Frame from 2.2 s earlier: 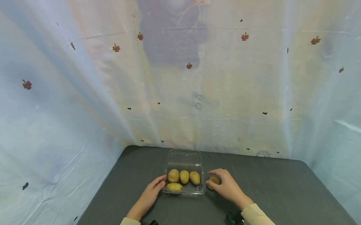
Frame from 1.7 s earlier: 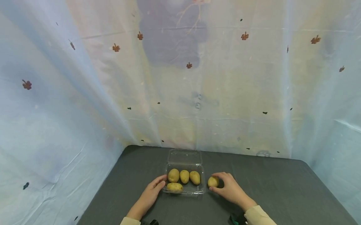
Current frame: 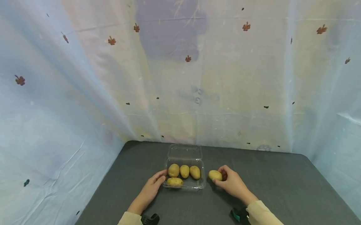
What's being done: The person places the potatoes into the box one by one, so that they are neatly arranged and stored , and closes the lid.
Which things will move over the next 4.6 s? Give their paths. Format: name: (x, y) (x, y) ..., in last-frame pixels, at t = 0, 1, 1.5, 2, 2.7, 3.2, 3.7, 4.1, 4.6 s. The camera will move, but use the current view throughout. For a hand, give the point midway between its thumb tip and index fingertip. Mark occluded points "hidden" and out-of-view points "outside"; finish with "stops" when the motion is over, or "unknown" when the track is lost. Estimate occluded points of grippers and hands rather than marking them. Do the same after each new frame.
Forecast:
yellow potato: (215, 176) (208, 172) (198, 175) (194, 177) (191, 182) stops
right hand: (213, 178) (204, 175) (194, 177) (190, 178) (191, 181) (191, 180) (197, 169) (200, 165) (200, 161)

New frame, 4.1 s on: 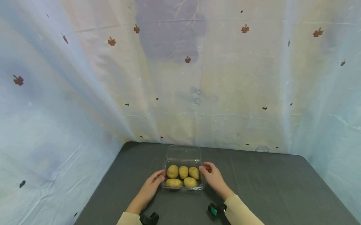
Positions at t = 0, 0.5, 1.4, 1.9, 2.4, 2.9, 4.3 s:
left hand: (162, 174) (163, 165) (164, 164) (163, 163) (164, 163) (163, 164) (160, 169)

